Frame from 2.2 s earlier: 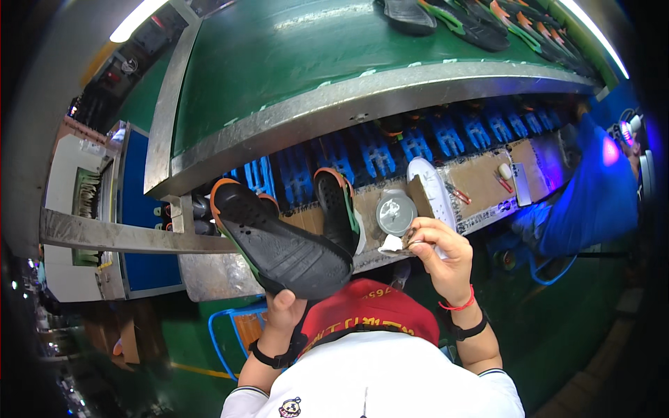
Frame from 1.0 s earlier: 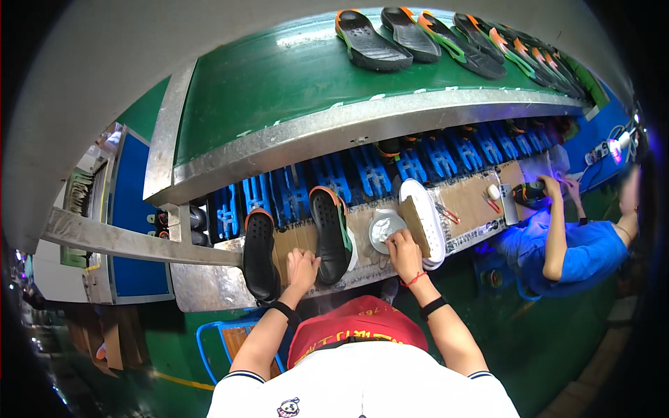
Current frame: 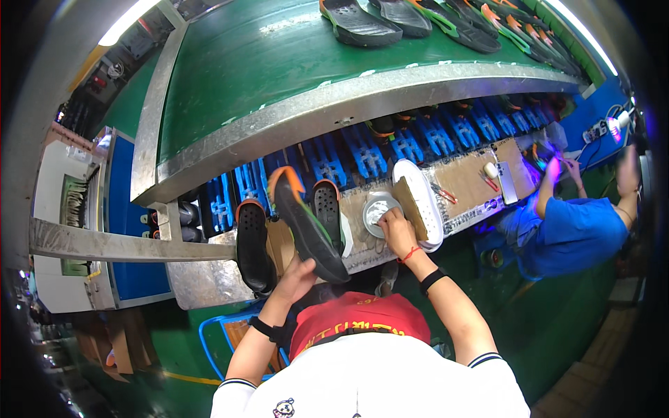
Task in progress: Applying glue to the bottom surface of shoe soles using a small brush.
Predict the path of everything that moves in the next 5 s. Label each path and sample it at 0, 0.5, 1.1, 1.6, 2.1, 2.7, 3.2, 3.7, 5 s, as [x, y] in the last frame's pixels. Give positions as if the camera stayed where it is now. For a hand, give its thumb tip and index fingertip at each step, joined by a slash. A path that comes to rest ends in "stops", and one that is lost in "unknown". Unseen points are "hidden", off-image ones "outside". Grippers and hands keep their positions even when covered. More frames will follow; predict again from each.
small white-tipped glue brush: [377, 220] [363, 235] [354, 250] [352, 264] [354, 259] [359, 241] [358, 246] [353, 275] [350, 253]
black sole with orange-green trim: [308, 227] [281, 264] [298, 294] [302, 301] [298, 297] [294, 300] [298, 308] [302, 310] [300, 223]
left hand: [309, 259]/[319, 239] [338, 285]/[325, 246] [337, 281]/[300, 230] [322, 265]/[293, 234] [286, 257]/[299, 234] [275, 246]/[303, 231] [281, 256]/[292, 235] [289, 256]/[289, 234] [324, 299]/[281, 226]
right hand: [380, 223]/[384, 221] [376, 240]/[375, 233] [364, 254]/[363, 246] [363, 263]/[360, 257] [363, 255]/[363, 251] [368, 246]/[370, 235] [371, 249]/[369, 241] [365, 273]/[363, 267] [365, 255]/[363, 247]

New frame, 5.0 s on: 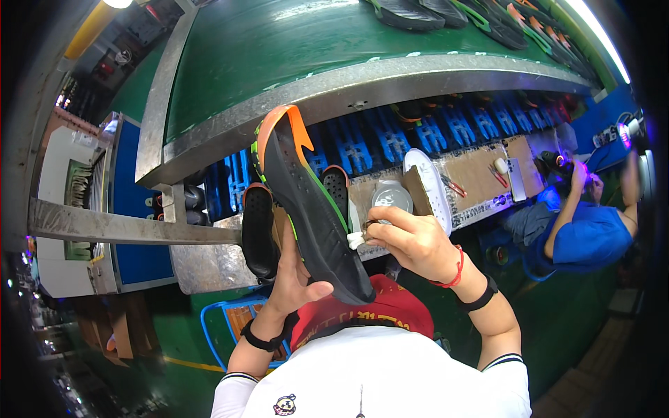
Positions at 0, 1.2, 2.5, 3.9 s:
small white-tipped glue brush: [360, 239] [446, 225] [384, 210] [357, 248]
black sole with orange-green trim: [310, 206] hidden [347, 8] [347, 8]
black sole with orange-green trim: [259, 231] hidden [260, 231] [276, 225]
left hand: [332, 285]/[289, 210] [371, 39]/[360, 20] [258, 260]/[259, 230] [345, 289]/[320, 242]
right hand: [375, 242]/[373, 233] [451, 220]/[449, 221] [387, 212]/[391, 211] [371, 251]/[369, 244]

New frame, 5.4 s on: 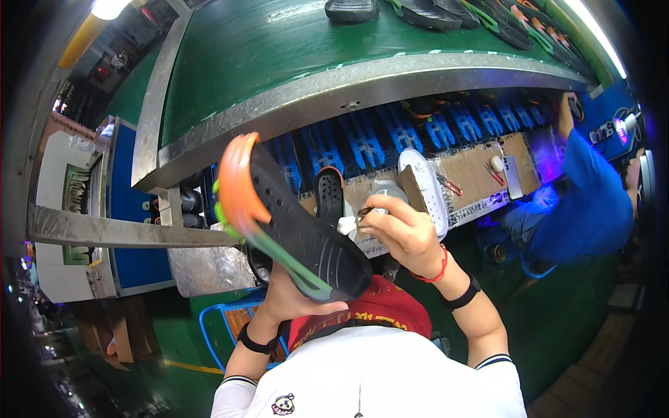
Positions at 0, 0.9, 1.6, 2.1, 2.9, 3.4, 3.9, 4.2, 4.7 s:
small white-tipped glue brush: [352, 224] [354, 259] [351, 271] [397, 235] [407, 236] [385, 212] [382, 210] [384, 211] [361, 236]
black sole with orange-green trim: [290, 225] [297, 307] [294, 282] [270, 232] [329, 19] stops
black sole with orange-green trim: [329, 195] [329, 195] [329, 195] [329, 195] [329, 195] [329, 195] [317, 205] [306, 212] [295, 247]
left hand: [343, 305]/[314, 231] [254, 272]/[298, 252] [285, 264]/[297, 225] [271, 271]/[270, 235] [340, 141]/[310, 104] [317, 252]/[309, 234] [298, 216]/[331, 214] [329, 257]/[318, 222] [341, 270]/[332, 228]
right hand: [367, 229]/[368, 217] [367, 257]/[367, 251] [368, 266]/[367, 259] [412, 234]/[410, 229] [417, 236]/[416, 231] [387, 216]/[390, 214] [384, 213]/[388, 212] [386, 214]/[389, 213] [372, 241]/[371, 233]

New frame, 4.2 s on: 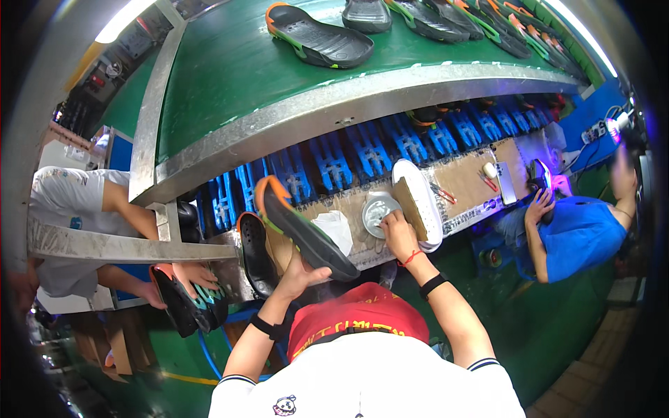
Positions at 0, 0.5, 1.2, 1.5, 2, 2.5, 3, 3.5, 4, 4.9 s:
small white-tipped glue brush: [379, 222] [358, 249] [355, 259] [351, 269] [359, 260] [362, 243] [357, 261] [353, 275] [356, 240] [344, 241]
black sole with orange-green trim: [305, 230] [295, 271] [308, 301] [308, 303] [300, 301] [295, 302] [300, 309] [303, 302] [292, 213] [308, 216]
left hand: [327, 269]/[315, 234] [339, 282]/[329, 241] [333, 269]/[296, 236] [328, 270]/[292, 240] [335, 281]/[300, 237] [341, 282]/[320, 244] [321, 269]/[291, 236] [315, 258]/[293, 230] [328, 287]/[280, 219] [335, 293]/[288, 221]
right hand: [382, 225]/[385, 223] [369, 254]/[368, 245] [364, 260]/[363, 255] [363, 266]/[360, 262] [369, 259]/[368, 251] [373, 245]/[374, 238] [369, 263]/[367, 255] [366, 272]/[363, 266] [373, 241]/[372, 234] [357, 245]/[356, 235]

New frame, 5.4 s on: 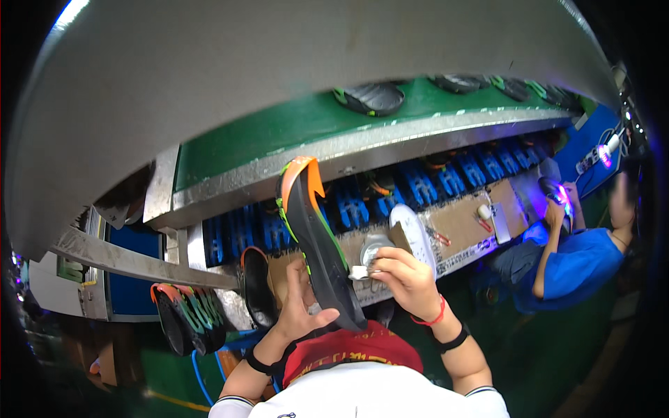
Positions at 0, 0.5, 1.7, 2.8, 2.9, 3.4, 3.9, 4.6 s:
small white-tipped glue brush: [363, 272] [443, 264] [340, 291] [352, 293] [360, 289] [362, 290] [362, 293] [374, 287]
black sole with orange-green trim: [319, 243] hidden [369, 78] stops
stack of black, orange and green soles: [199, 317] [199, 317] [195, 311] [283, 285] [299, 264] [309, 257] [305, 259] [312, 256]
left hand: [338, 312]/[305, 249] [374, 82]/[383, 77] [192, 344]/[209, 336] [281, 330]/[283, 316] [294, 306]/[297, 295] [318, 296]/[303, 287] [297, 256]/[312, 236] [261, 260]/[275, 250]
right hand: [378, 273]/[379, 266] [452, 261]/[451, 265] [350, 290]/[350, 289] [362, 292]/[362, 288] [369, 289]/[369, 286] [371, 290]/[371, 286] [372, 292]/[371, 289] [383, 288]/[383, 285]

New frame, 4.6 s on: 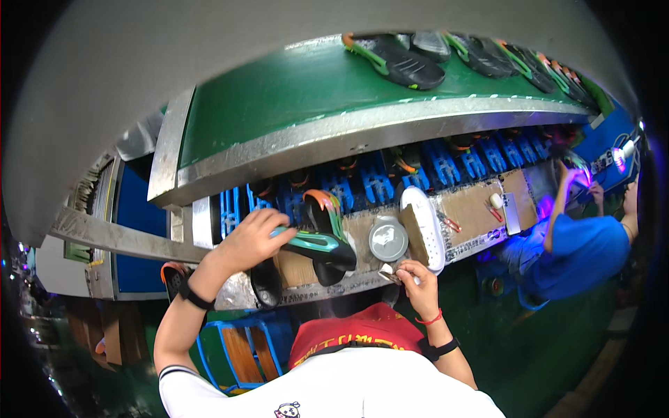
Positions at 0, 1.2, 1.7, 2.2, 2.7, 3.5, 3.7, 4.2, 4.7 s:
small white-tipped glue brush: [390, 272] [391, 275] [402, 274] [393, 273] [379, 268] [386, 246] [385, 245] [385, 247] [362, 273]
black sole with orange-green trim: [266, 282] [266, 282] [266, 282] [266, 282] [263, 258] [259, 274] [269, 270] [290, 245] [302, 239]
left hand: [277, 241]/[291, 230] [302, 93]/[291, 71] [316, 72]/[305, 59] [331, 63]/[319, 51] [283, 252]/[271, 246] [236, 288]/[262, 276] [249, 287]/[270, 275] [326, 304]/[269, 247] [350, 312]/[301, 250]
right hand: [399, 273]/[399, 270] [399, 275]/[398, 272] [410, 276]/[411, 273] [402, 275]/[403, 272] [386, 270]/[387, 267] [389, 246]/[392, 245] [388, 247]/[391, 245] [389, 247]/[392, 245] [373, 275]/[372, 268]

